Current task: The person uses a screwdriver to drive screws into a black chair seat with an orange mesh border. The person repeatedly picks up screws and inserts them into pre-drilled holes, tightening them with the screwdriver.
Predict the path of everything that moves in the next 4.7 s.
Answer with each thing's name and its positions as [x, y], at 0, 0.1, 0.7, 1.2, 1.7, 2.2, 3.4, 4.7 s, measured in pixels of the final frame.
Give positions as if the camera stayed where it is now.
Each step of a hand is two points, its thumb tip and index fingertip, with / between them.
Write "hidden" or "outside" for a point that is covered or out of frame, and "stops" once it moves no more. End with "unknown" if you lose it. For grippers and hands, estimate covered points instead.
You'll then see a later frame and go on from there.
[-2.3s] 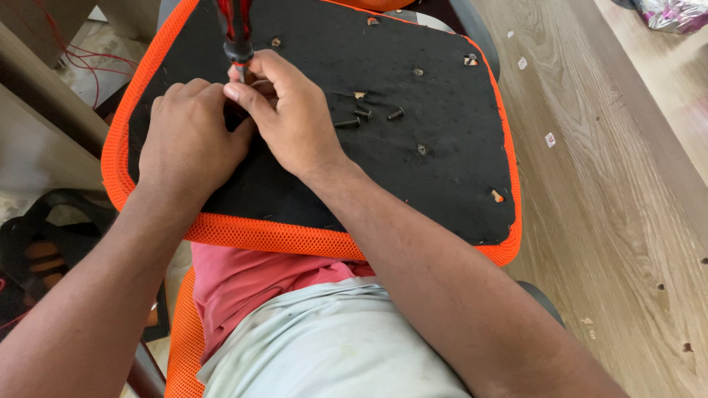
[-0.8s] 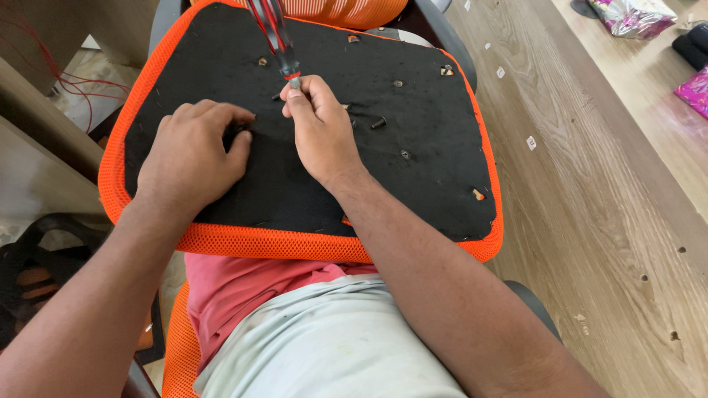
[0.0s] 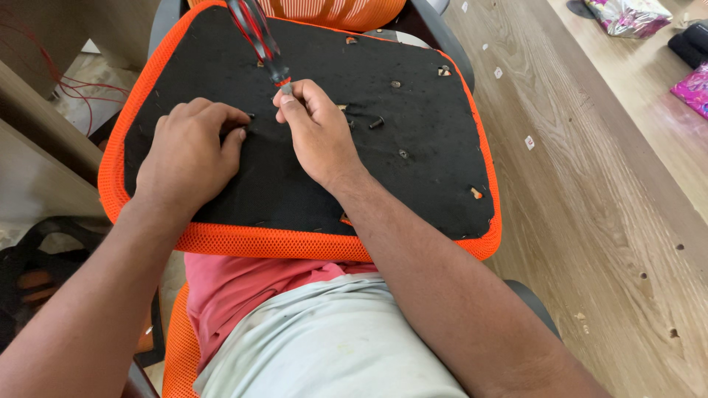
left hand: [242, 133]/[239, 123] [236, 135]/[245, 126] [247, 134]/[224, 129] [244, 132]/[238, 123] [233, 141]/[247, 131] [250, 137]/[238, 121] [246, 142]/[248, 117] [243, 137]/[243, 111]

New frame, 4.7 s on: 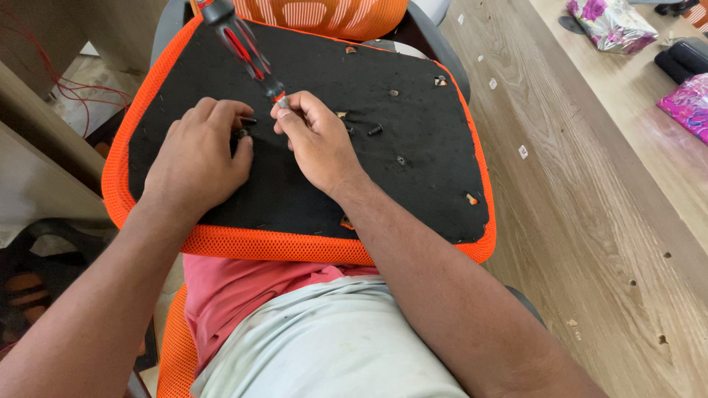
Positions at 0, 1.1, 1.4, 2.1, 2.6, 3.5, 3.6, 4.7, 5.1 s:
left hand: [245, 139]/[246, 113] [246, 146]/[252, 131] [248, 142]/[250, 135] [247, 138]/[251, 122] [259, 152]/[260, 132] [250, 142]/[244, 121] [260, 151]/[258, 130] [252, 147]/[250, 128] [252, 144]/[249, 124]

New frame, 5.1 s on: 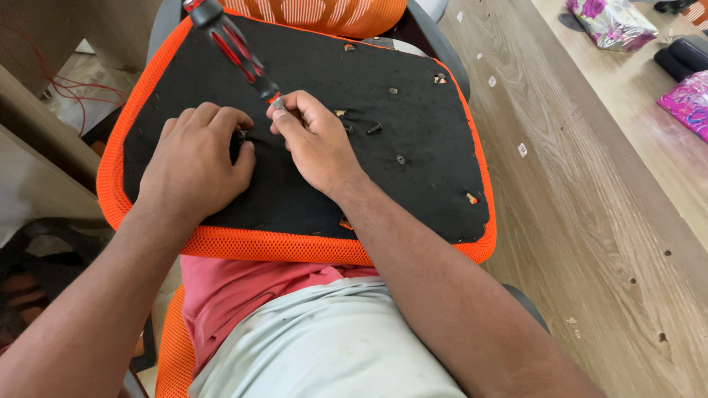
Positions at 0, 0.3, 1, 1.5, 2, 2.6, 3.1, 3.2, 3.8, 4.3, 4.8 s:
red and black screwdriver: [261, 83] [262, 82] [260, 83] [263, 84] [262, 83] [263, 86] [265, 86] [265, 87] [316, 63] [318, 63] [298, 71]
left hand: [248, 147]/[245, 126] [258, 152]/[259, 132] [254, 152]/[256, 130] [248, 142]/[245, 124] [248, 145]/[246, 133] [250, 148]/[246, 127] [250, 148]/[246, 133] [252, 151]/[250, 135] [251, 146]/[247, 132] [253, 150]/[252, 140] [255, 151]/[251, 136]
right hand: [279, 112]/[271, 118] [277, 111]/[270, 114] [277, 111]/[269, 115] [279, 111]/[270, 114] [277, 110]/[269, 115] [277, 113]/[269, 118] [279, 112]/[272, 118] [280, 113]/[272, 118] [302, 92]/[293, 99] [306, 94]/[298, 103] [293, 98]/[289, 102]

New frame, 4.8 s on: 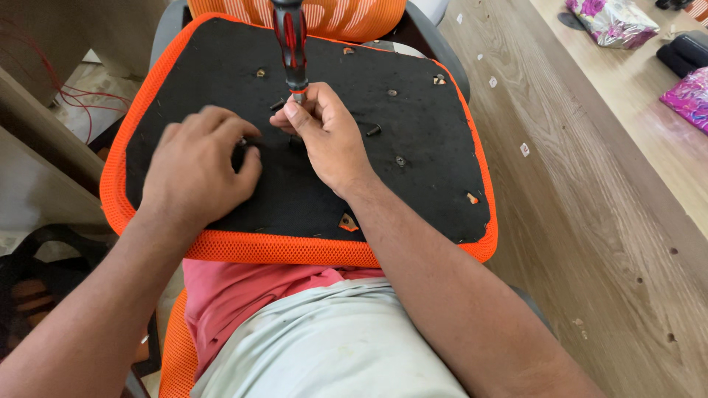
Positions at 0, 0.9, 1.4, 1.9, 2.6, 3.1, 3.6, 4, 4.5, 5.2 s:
red and black screwdriver: [295, 73] [287, 75] [284, 76] [263, 137] [254, 131] [257, 137] [255, 129] [254, 131] [252, 131] [293, 114]
black screw: [373, 130] [373, 130] [373, 130] [373, 130] hidden hidden [381, 108] [365, 122] [379, 126] [381, 131]
black screw: hidden hidden hidden hidden hidden hidden [360, 126] hidden hidden [333, 113]
left hand: [253, 153]/[248, 139] [252, 155]/[247, 143] [259, 161]/[258, 134] [245, 147]/[234, 108] [256, 148]/[228, 139] [258, 153]/[241, 137] [255, 150]/[239, 131] [253, 148]/[237, 130] [253, 146]/[240, 120] [291, 129]/[278, 105]
right hand: [290, 100]/[286, 104] [289, 105]/[282, 104] [287, 107]/[283, 107] [283, 123]/[281, 114] [341, 139]/[329, 126] [346, 133]/[333, 125] [362, 114]/[364, 105] [358, 135]/[356, 119] [384, 122]/[380, 114] [383, 112]/[377, 86]

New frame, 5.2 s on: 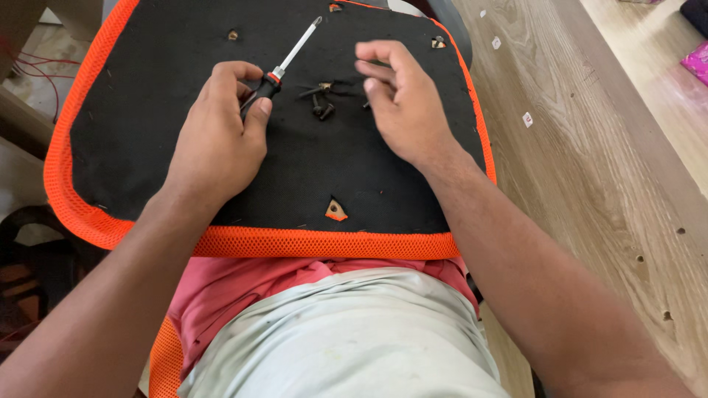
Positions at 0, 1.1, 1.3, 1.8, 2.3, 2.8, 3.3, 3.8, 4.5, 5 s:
red and black screwdriver: [267, 87] [291, 112] stops
black screw: [367, 105] [401, 125] [392, 132] [360, 106] stops
left hand: [264, 105]/[248, 76] [287, 131]/[281, 105] stops
right hand: [370, 83]/[361, 53] [410, 129]/[407, 117] [397, 142]/[388, 124] [390, 142]/[395, 131] [385, 148]/[380, 127] [389, 117]/[381, 102] [379, 103]/[370, 110] [390, 95]/[386, 104] [372, 112]/[380, 115] [384, 104]/[382, 112]

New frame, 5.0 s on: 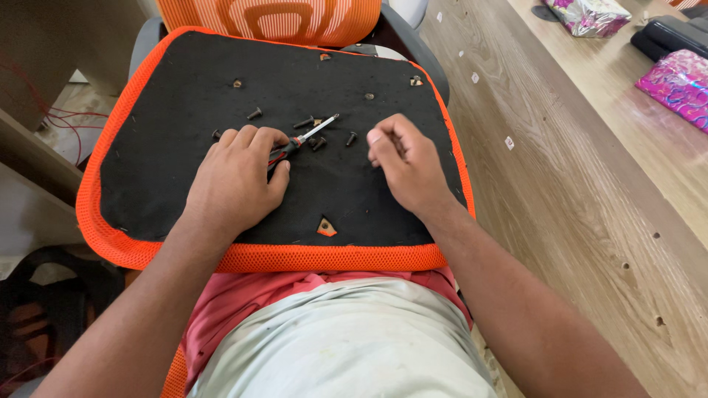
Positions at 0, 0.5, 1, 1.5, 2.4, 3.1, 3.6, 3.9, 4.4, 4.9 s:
right hand: [372, 134]/[371, 142] [359, 156]/[367, 166] [369, 142]/[374, 164] [357, 159]/[368, 175] [356, 125]/[367, 153] [363, 160]/[368, 146] [372, 157]/[375, 150] [377, 160]/[375, 149] [381, 170]/[369, 164] [390, 169]/[383, 161]

